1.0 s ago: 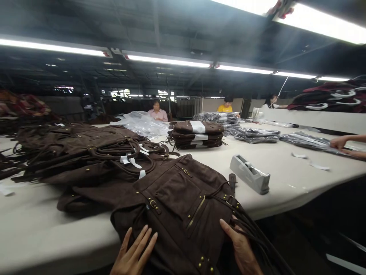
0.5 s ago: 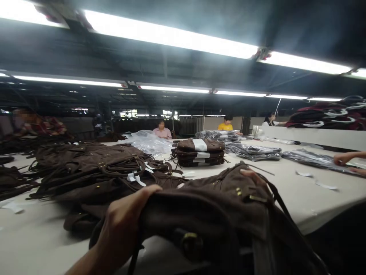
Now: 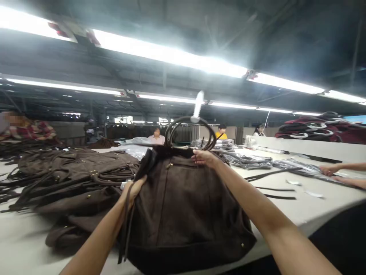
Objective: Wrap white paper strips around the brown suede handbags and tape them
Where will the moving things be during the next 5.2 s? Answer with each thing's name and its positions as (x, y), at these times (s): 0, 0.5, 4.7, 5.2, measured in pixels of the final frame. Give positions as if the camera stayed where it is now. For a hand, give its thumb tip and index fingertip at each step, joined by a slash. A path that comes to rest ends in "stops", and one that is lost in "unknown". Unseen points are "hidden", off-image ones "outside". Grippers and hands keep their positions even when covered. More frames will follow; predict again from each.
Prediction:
brown suede handbag: (186, 210) (183, 224) (197, 226) (196, 223)
right hand: (194, 152)/(194, 154) (226, 220)/(227, 210) (228, 200)/(229, 202) (219, 186)/(221, 189)

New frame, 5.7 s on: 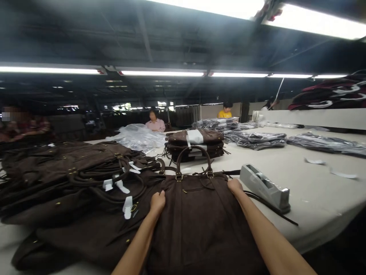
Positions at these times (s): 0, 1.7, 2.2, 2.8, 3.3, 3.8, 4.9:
brown suede handbag: (201, 225) (201, 198) (207, 195) (201, 219) (204, 208) (208, 205) (206, 197)
right hand: (225, 178)/(228, 180) (261, 250)/(250, 201) (258, 199)/(257, 186) (255, 182)/(255, 181) (254, 193)/(252, 191) (234, 233)/(222, 198) (221, 205)/(227, 199)

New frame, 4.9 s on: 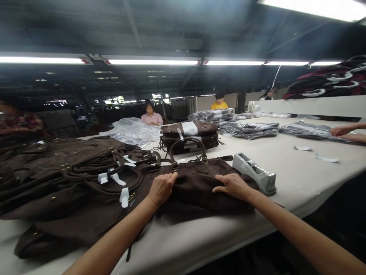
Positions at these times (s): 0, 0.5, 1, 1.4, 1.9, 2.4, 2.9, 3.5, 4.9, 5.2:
brown suede handbag: (200, 186) (201, 192) (205, 190) (204, 188) (207, 196) (206, 194) (206, 197) (209, 195) (192, 200) (195, 202)
left hand: (172, 182)/(174, 184) (174, 201)/(173, 200) (169, 193)/(168, 196) (158, 194)/(161, 193) (165, 218)/(172, 208) (161, 218)/(178, 203) (167, 225)/(188, 214) (167, 233)/(159, 228) (197, 231)/(201, 212) (198, 232)/(201, 213)
right hand: (214, 192)/(220, 186) (217, 196)/(218, 193) (179, 230)/(176, 217) (176, 214)/(172, 214) (182, 238)/(178, 232) (209, 209)/(206, 199) (221, 214)/(210, 208) (204, 222)/(195, 202) (238, 210)/(229, 201) (248, 205)/(234, 204)

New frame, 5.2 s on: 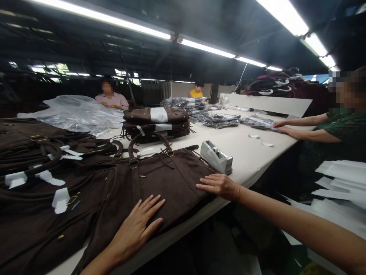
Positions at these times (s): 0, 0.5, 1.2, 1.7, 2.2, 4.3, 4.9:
brown suede handbag: (160, 191) (165, 195) (162, 198) (154, 185) (157, 186) (164, 189) (165, 186)
left hand: (159, 220)/(165, 201) (150, 249)/(166, 212) (146, 230)/(173, 215) (158, 208)/(179, 194) (163, 212)/(181, 200) (123, 173)/(123, 179) (123, 175)/(120, 173)
right hand: (208, 187)/(197, 188) (219, 206)/(203, 194) (221, 213)/(207, 200) (214, 190)/(202, 181) (206, 181)/(198, 166) (189, 157)/(192, 156) (191, 156)/(189, 157)

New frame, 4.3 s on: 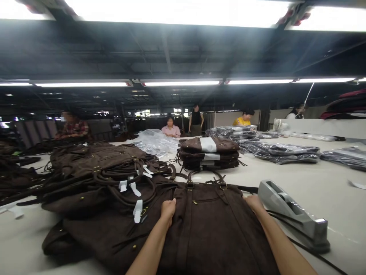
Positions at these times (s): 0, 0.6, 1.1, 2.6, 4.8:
brown suede handbag: (214, 233) (217, 229) (215, 227) (215, 234) (231, 246)
left hand: (177, 199)/(176, 204) (178, 201)/(176, 198) (173, 202)/(173, 210) outside/(254, 272) outside/(235, 262)
right hand: (243, 196)/(246, 196) (247, 197)/(244, 198) (244, 194)/(241, 188) (245, 211)/(249, 203) unknown

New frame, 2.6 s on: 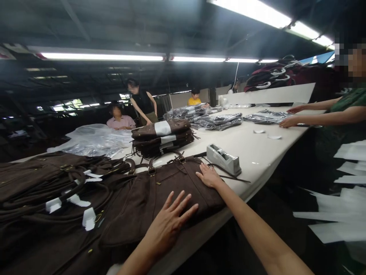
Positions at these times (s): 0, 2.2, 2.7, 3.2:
left hand: (183, 223)/(198, 207) (185, 227)/(190, 209) (185, 226)/(189, 209) (186, 228)/(189, 205)

